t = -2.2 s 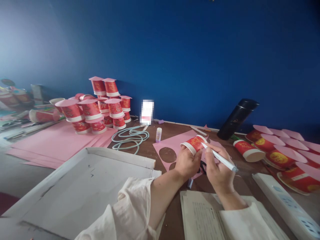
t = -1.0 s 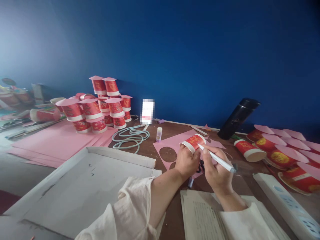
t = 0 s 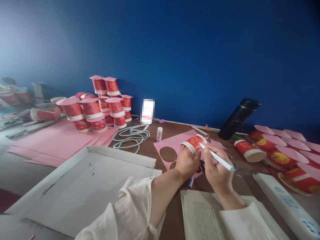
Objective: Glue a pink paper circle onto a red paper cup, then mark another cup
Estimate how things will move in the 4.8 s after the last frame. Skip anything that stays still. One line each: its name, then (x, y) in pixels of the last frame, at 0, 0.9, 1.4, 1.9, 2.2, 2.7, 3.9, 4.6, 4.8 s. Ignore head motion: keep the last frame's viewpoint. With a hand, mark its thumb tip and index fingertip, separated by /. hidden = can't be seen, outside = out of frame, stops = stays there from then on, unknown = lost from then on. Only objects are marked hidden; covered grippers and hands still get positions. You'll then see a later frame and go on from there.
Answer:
red paper cup: (194, 144) (203, 145) (204, 146) (194, 144) stops
white marker pen: (218, 157) (227, 156) (226, 156) (223, 155) (220, 157) stops
left hand: (201, 149)/(203, 145) (219, 166)/(219, 152) (208, 149)/(211, 150) (195, 145)/(194, 143) stops
right hand: (206, 150)/(204, 147) (216, 142)/(205, 139) (213, 143)/(207, 141) (218, 148)/(214, 140) (210, 149)/(208, 143) stops

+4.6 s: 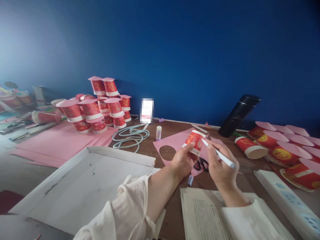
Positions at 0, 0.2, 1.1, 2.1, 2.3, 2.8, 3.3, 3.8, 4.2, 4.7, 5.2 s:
red paper cup: (194, 142) (195, 142) (196, 143) (195, 143) (195, 143) (196, 143) (200, 146) (199, 147) (196, 144) (192, 142) (193, 143)
left hand: (194, 143)/(195, 142) (194, 143)/(195, 142) (195, 144)/(196, 143) (194, 143)/(195, 142) (194, 143)/(196, 142) (193, 142)/(194, 141) (193, 141)/(197, 142) (208, 150)/(205, 152) (201, 145)/(199, 149) (199, 143)/(195, 145) (201, 144)/(198, 146)
right hand: (211, 146)/(208, 142) (211, 146)/(208, 142) (211, 146)/(208, 141) (211, 146)/(207, 142) (210, 146)/(207, 142) (216, 144)/(214, 138) (209, 138)/(205, 138) (211, 141)/(204, 139) (205, 142)/(205, 140) (214, 143)/(210, 139) (208, 146)/(207, 144)

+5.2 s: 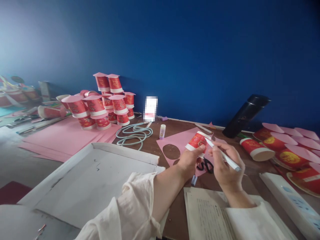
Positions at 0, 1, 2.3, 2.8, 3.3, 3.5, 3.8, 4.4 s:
right hand: (214, 147)/(213, 144) (212, 147)/(210, 144) (213, 147)/(210, 144) (212, 147)/(210, 146) (210, 149)/(207, 147) (209, 148)/(206, 147) (209, 148)/(208, 146) (215, 147)/(213, 144)

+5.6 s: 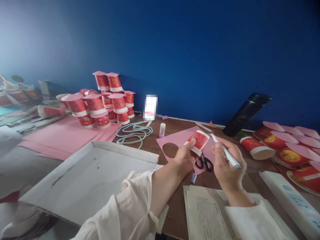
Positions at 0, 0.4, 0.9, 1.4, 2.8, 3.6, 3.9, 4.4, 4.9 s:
red paper cup: (198, 141) (202, 144) (204, 145) (196, 140) stops
white marker pen: (225, 151) (226, 151) (225, 149) (220, 152) stops
left hand: (196, 138)/(197, 138) (194, 136)/(199, 139) (212, 148)/(208, 147) (199, 141)/(197, 138) (201, 140)/(198, 140) stops
right hand: (218, 144)/(216, 139) (214, 139)/(212, 137) (216, 140)/(216, 138) (213, 146)/(209, 142) (210, 145)/(208, 143) stops

